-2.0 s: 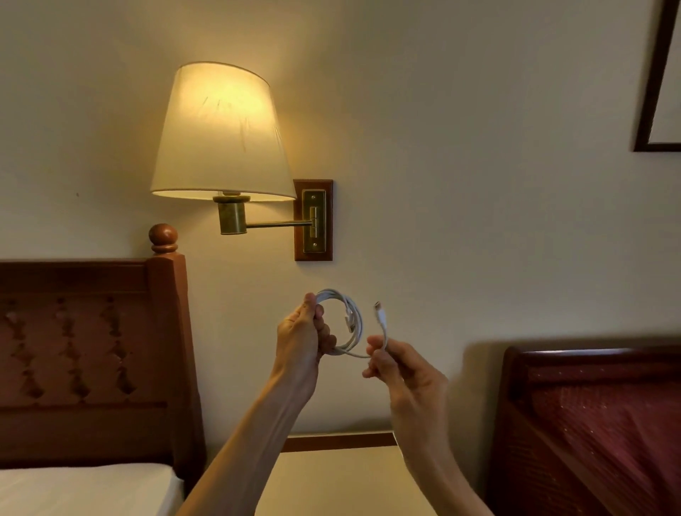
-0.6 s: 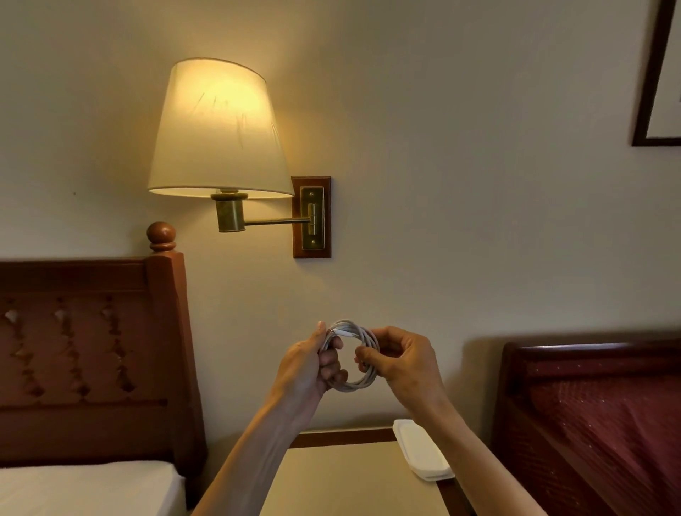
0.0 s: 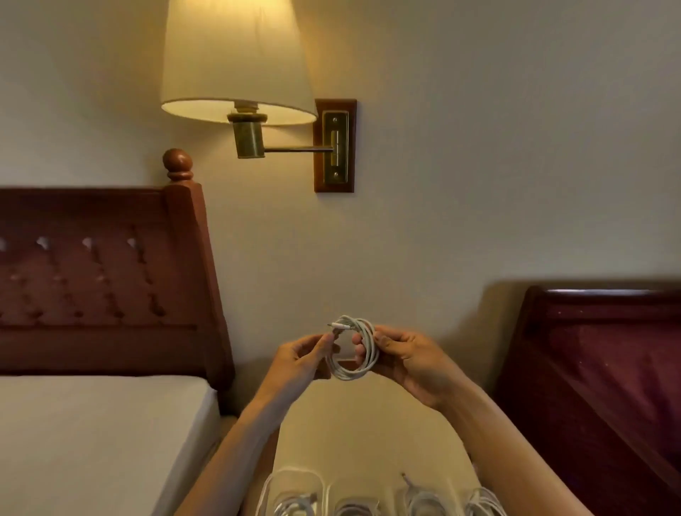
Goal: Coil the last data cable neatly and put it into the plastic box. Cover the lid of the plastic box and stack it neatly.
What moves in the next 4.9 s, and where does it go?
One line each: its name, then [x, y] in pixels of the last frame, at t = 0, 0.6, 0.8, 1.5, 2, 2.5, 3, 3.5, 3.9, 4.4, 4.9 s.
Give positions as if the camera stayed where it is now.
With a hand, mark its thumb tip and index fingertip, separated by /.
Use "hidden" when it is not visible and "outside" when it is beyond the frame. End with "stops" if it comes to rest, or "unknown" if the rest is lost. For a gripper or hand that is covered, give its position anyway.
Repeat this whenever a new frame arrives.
coiled white data cable: [351, 348] outside outside outside [297, 500] [297, 500] [297, 500] [297, 500] hidden hidden hidden
clear plastic box: [292, 496] outside outside outside [294, 494] [298, 483] [276, 497] [276, 497] [276, 497] [288, 509] [284, 510]
white plastic lid: [434, 381] [434, 381] [434, 381] [434, 381] [432, 377] [433, 375] [340, 417] [292, 427] [311, 500] [293, 500] [288, 498]
left hand: [331, 336]/[341, 339] outside/[257, 509] outside/[260, 514] outside [276, 491]/[272, 496] [278, 486]/[274, 489] [273, 441]/[286, 435] [263, 418]/[265, 409] [287, 455]/[282, 446] [269, 480]/[268, 483] [266, 477]/[269, 485]
right hand: [376, 335]/[354, 339] outside outside outside [415, 389]/[422, 384] [425, 383]/[426, 384] [333, 472]/[337, 478] [323, 454]/[339, 422] [330, 445]/[311, 428] [312, 490]/[326, 451] [304, 489]/[317, 449]

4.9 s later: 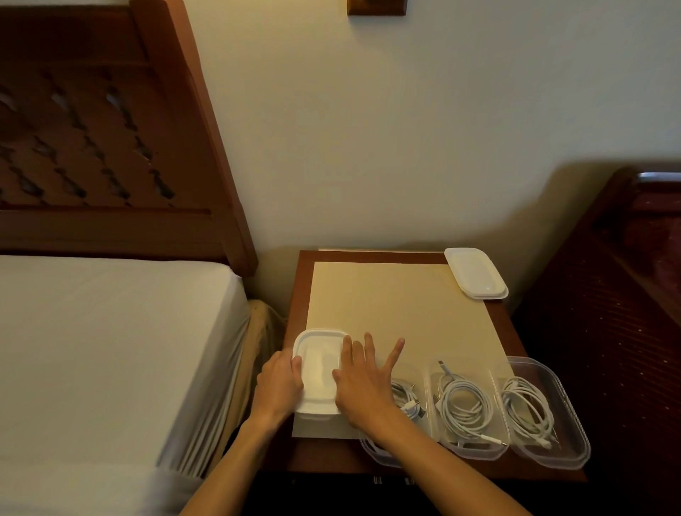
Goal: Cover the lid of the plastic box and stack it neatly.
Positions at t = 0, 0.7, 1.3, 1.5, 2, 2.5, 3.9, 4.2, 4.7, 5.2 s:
white plastic lid: [476, 273] [476, 273] [476, 273] [476, 273] [474, 268] [471, 278] [406, 420] [401, 414] stops
left hand: [299, 353]/[301, 359] [305, 352]/[290, 323] [302, 341]/[288, 316] [335, 344]/[335, 318] [343, 350]/[340, 327] [345, 355]/[343, 324] [381, 391]/[374, 363] [377, 397]/[369, 368] [368, 391]/[368, 373] [372, 395]/[369, 367]
right hand: [337, 366]/[349, 332] [323, 355]/[328, 320] [367, 310]/[367, 290] [443, 278]/[446, 276] [459, 280]/[467, 286] [456, 297]/[463, 299] [411, 438]/[402, 412] [414, 420]/[398, 381] [408, 419]/[394, 376] [398, 409]/[399, 365]

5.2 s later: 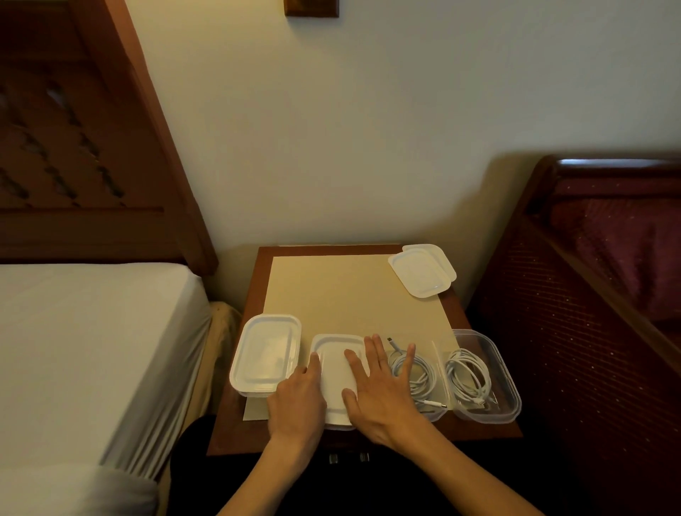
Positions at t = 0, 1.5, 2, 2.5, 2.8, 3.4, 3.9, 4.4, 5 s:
clear plastic box: [338, 396] [348, 355] stops
clear plastic box: [418, 378] [418, 378] [418, 378] [418, 378] [412, 387] [412, 384] [415, 345] stops
white plastic lid: [338, 381] [348, 344] stops
white plastic lid: [419, 272] [418, 270] [428, 270] [424, 368] [423, 369] [416, 367] [415, 335] stops
left hand: [320, 372]/[318, 346] [353, 358]/[350, 334] [355, 344]/[351, 318] [387, 347]/[386, 337] [382, 357]/[387, 337] [379, 364]/[381, 341] [364, 351]/[356, 319] [361, 341]/[355, 312] [400, 324]/[387, 302]
right hand: [345, 382]/[348, 342] [413, 291]/[415, 291] [416, 309]/[420, 310] [413, 383]/[411, 373] [425, 365]/[417, 334] [432, 381]/[418, 355] [383, 358]/[384, 323] [378, 347]/[379, 315] [423, 271]/[424, 267]

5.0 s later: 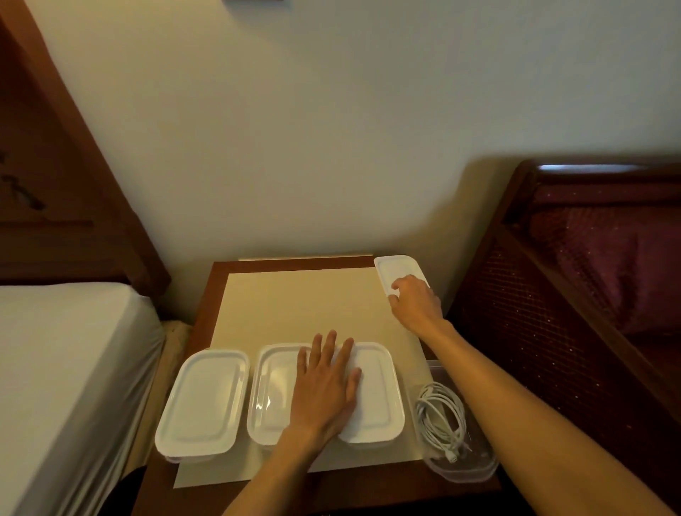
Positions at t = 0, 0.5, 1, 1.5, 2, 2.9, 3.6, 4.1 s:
clear plastic box: [452, 426] [452, 426] [452, 426] [456, 426] [439, 433] [446, 428] [453, 448] [461, 448]
white plastic lid: [400, 276] [411, 288] [462, 381] [407, 374] [445, 416] [448, 412] [455, 433] [463, 433]
left hand: [361, 363]/[350, 331] [350, 361]/[342, 331] [405, 363]/[405, 360] [378, 370]/[387, 375] [416, 386]/[413, 387] [422, 390]/[411, 374] [431, 415]/[424, 437] [467, 461]/[447, 483]
right hand: [392, 292]/[394, 286] [404, 301]/[407, 305] [447, 445]/[451, 441] [435, 435]/[476, 386] [481, 400]/[460, 395] [476, 408]/[475, 403] [486, 419]/[486, 442] [487, 417]/[485, 442]

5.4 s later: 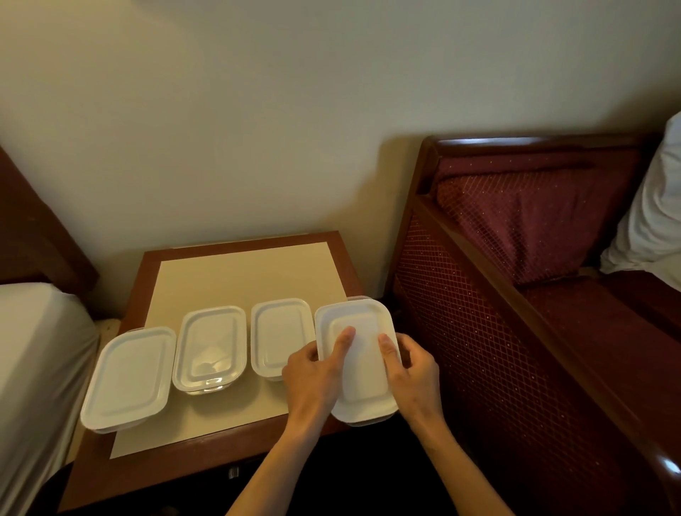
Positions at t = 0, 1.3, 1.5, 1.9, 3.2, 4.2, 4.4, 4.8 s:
clear plastic box: [132, 390] [132, 390] [132, 390] [132, 390] [123, 387] [10, 424] stops
clear plastic box: [212, 361] [212, 361] [212, 361] [212, 361] [146, 342] [10, 400] stops
clear plastic box: [282, 349] [282, 349] [282, 349] [282, 349] [282, 349] [286, 349] [257, 312] [193, 333]
clear plastic box: [359, 373] [365, 389] [365, 382] [354, 376] stops
white plastic lid: [129, 378] [129, 378] [129, 378] [129, 378] [177, 360] [195, 380] [195, 380] hidden
white plastic lid: [211, 348] [211, 348] [211, 348] [211, 348] [200, 314] [194, 335] [194, 335] hidden
white plastic lid: [282, 337] [282, 337] [282, 337] [282, 337] [282, 337] [290, 333] [264, 293] [201, 310]
white plastic lid: [358, 360] [365, 377] [365, 370] [354, 364] stops
left hand: [350, 324]/[347, 343] [344, 345]/[354, 389] [365, 355]/[348, 382] [302, 360]/[299, 341] [149, 360]/[165, 371] [149, 376]/[144, 351] stops
right hand: [384, 335]/[377, 337] [384, 337]/[377, 372] [382, 332]/[384, 365] [346, 348]/[359, 320] [198, 371]/[182, 336] [268, 367]/[263, 323] [230, 349]/[220, 291] [152, 358]/[147, 304]

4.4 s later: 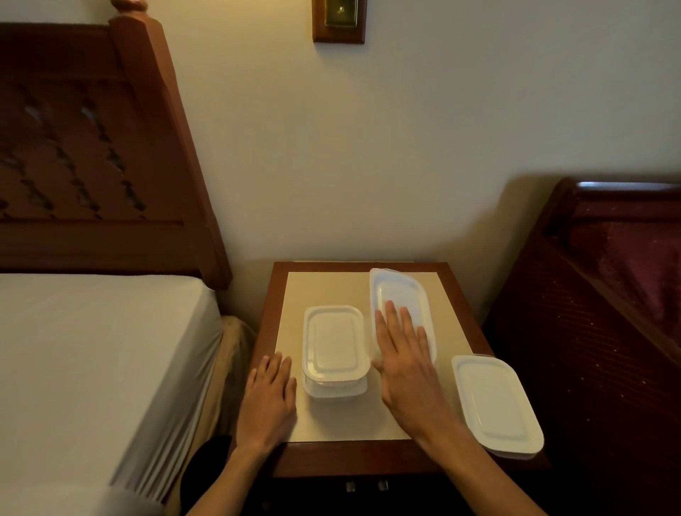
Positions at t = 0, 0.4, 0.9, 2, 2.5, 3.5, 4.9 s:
clear plastic box: [335, 392] [335, 392] [335, 392] [335, 392] [335, 392] [324, 361] [315, 267]
clear plastic box: [336, 369] [336, 369] [336, 369] [336, 369] [336, 369] [326, 345] [314, 257]
clear plastic box: [402, 333] [340, 342] [336, 353] [336, 353] [336, 353] [333, 334] [314, 264]
clear plastic box: [496, 416] [496, 416] [496, 416] [334, 328] [338, 333] [334, 313] [312, 246]
white plastic lid: [402, 315] [339, 322] [334, 323] hidden hidden hidden hidden
white plastic lid: [497, 404] [497, 404] [497, 404] [334, 301] [337, 303] [333, 292] [309, 224]
left hand: [291, 374]/[285, 350] [292, 375]/[286, 351] [291, 376]/[286, 353] [292, 374]/[286, 351] [283, 369]/[285, 357] [282, 357]/[284, 345] [287, 273]/[288, 283]
right hand: [375, 363]/[378, 308] [310, 359]/[312, 310] [423, 340]/[461, 322] [298, 288]/[348, 268] [389, 362]/[404, 355] [361, 367]/[367, 356] [347, 273]/[344, 275]

